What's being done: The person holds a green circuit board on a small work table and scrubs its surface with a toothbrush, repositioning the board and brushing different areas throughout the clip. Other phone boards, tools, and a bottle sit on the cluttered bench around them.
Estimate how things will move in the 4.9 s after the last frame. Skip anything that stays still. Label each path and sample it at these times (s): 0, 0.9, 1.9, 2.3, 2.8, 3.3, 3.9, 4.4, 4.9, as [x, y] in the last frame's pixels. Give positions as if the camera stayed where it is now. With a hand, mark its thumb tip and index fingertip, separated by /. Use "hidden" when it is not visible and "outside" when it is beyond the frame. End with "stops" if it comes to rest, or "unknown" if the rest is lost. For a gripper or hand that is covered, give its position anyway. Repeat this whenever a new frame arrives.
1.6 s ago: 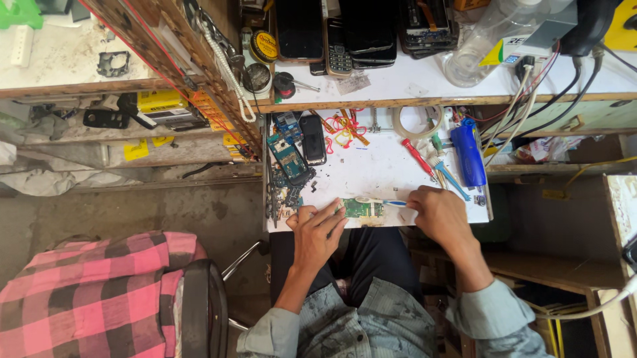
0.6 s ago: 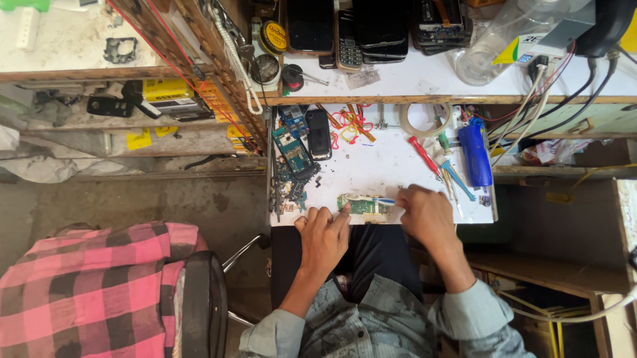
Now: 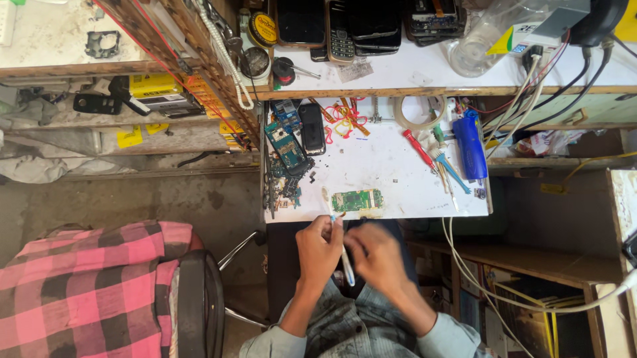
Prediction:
white and blue toothbrush: [343, 252] [329, 244] [331, 233] [332, 237] [329, 229] [328, 244] [328, 235] [326, 230] [328, 229]
left hand: [340, 218]/[337, 222] [334, 228]/[338, 239] [334, 218]/[331, 233] [336, 224]/[332, 240] [331, 217]/[333, 228] [332, 228]/[329, 240] [334, 222]/[336, 231] [332, 217]/[336, 228] [333, 215]/[335, 227]
right hand: [350, 241]/[350, 236] [356, 226]/[360, 195] [359, 229]/[361, 194] [357, 228]/[359, 194] [357, 230]/[358, 196] [359, 230]/[358, 196] [355, 213]/[358, 196] stops

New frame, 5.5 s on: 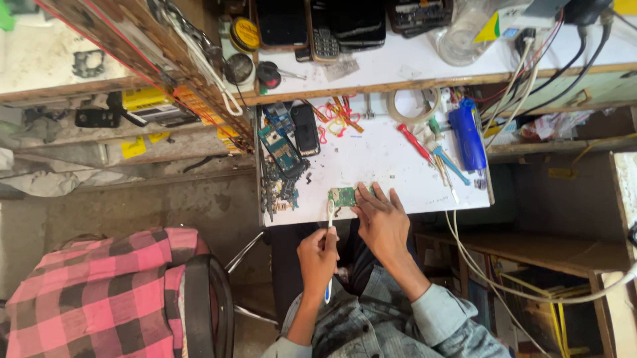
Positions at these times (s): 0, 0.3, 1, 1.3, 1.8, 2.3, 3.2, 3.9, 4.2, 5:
white and blue toothbrush: [329, 244] [333, 235] [349, 242] [354, 234] [362, 224] [400, 196] [389, 203] [392, 203] [371, 206] [375, 207]
left hand: [334, 228]/[339, 239] [336, 222]/[340, 233] [355, 232]/[356, 247] [355, 225]/[360, 231] [362, 218]/[360, 221] [337, 209]/[329, 187] [350, 213]/[339, 191] unknown
right hand: [356, 208]/[357, 193] [358, 208]/[358, 193] [364, 210]/[361, 190] [377, 207]/[379, 194] [373, 239]/[374, 233] [417, 205]/[418, 198] [409, 208]/[412, 204] [417, 207]/[414, 204] [398, 210]/[394, 209] [401, 212]/[398, 211]

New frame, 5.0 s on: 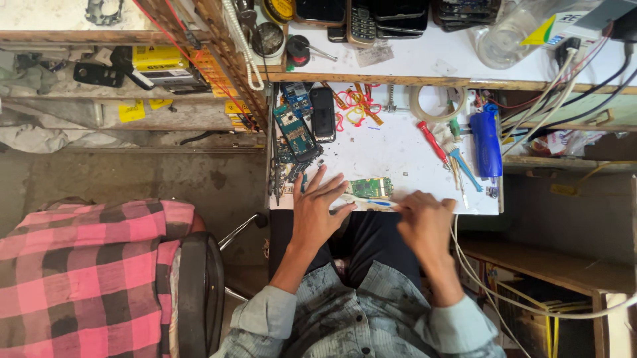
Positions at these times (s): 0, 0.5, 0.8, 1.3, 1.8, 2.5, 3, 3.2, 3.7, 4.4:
white and blue toothbrush: [378, 203] [383, 200] [369, 219] [364, 213] [365, 217] [362, 213] [357, 204] [362, 219] [365, 227] [411, 183]
left hand: [355, 207]/[345, 185] [351, 199]/[346, 184] [346, 191]/[348, 184] stops
right hand: [403, 210]/[401, 209] [410, 214]/[408, 211] [379, 242]/[379, 225] [368, 239]/[370, 216] [373, 245]/[373, 221] [365, 229]/[364, 205] [362, 232]/[365, 209] [368, 247]/[369, 221] [371, 254]/[373, 228] [436, 193]/[431, 194]

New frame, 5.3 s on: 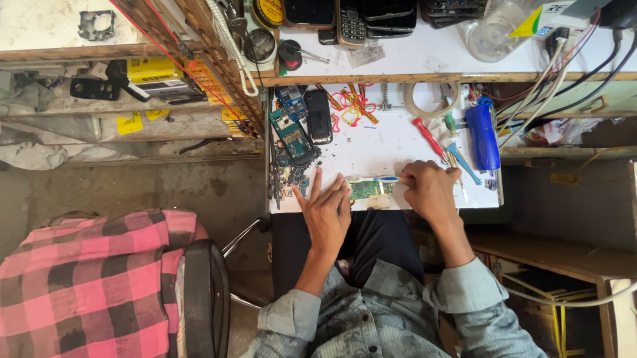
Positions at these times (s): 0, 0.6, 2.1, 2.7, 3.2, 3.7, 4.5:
white and blue toothbrush: [384, 179] [406, 184] [388, 217] [385, 206] [386, 212] [387, 216] [389, 202]
right hand: [413, 184]/[408, 182] [432, 192]/[426, 189] [399, 238]/[405, 240] [390, 225]/[393, 224] [391, 234]/[393, 234] [392, 236]/[396, 240] [392, 221]/[394, 221]

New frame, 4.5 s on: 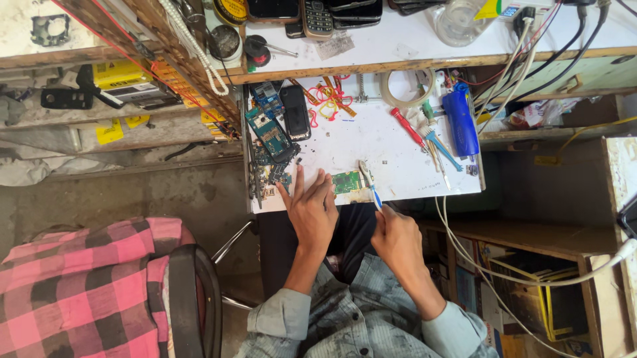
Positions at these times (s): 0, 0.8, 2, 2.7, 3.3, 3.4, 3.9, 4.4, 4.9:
white and blue toothbrush: [375, 195] [385, 213] [387, 216] [379, 210] [374, 216] [379, 208] [377, 205] [374, 201] [383, 207]
right hand: [379, 214]/[382, 214] [390, 234]/[394, 235] [392, 237]/[395, 237] [386, 232]/[390, 236] [381, 237]/[384, 235] [385, 229]/[388, 228] [383, 225]/[386, 229] [381, 219]/[383, 222] [387, 227]/[390, 231]

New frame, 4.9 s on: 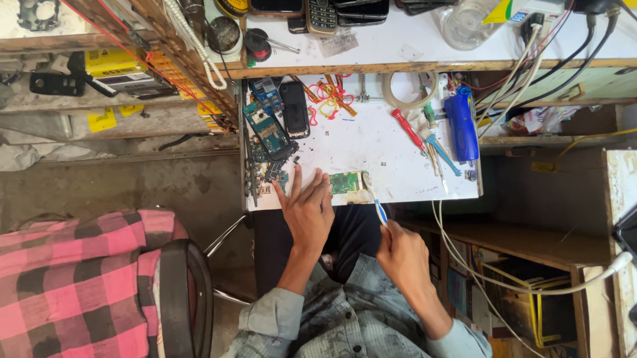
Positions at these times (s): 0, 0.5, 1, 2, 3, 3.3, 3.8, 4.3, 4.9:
white and blue toothbrush: [379, 207] [379, 212] [376, 208] [346, 205] [352, 220] [340, 198] [339, 199] [340, 200] [342, 192]
right hand: [383, 228]/[386, 231] [384, 234]/[386, 237] [381, 228]/[382, 230] [354, 222]/[357, 225] [358, 240]/[361, 240] [347, 219]/[351, 221] [347, 219]/[351, 223] [346, 219]/[349, 222] [349, 216]/[353, 217]

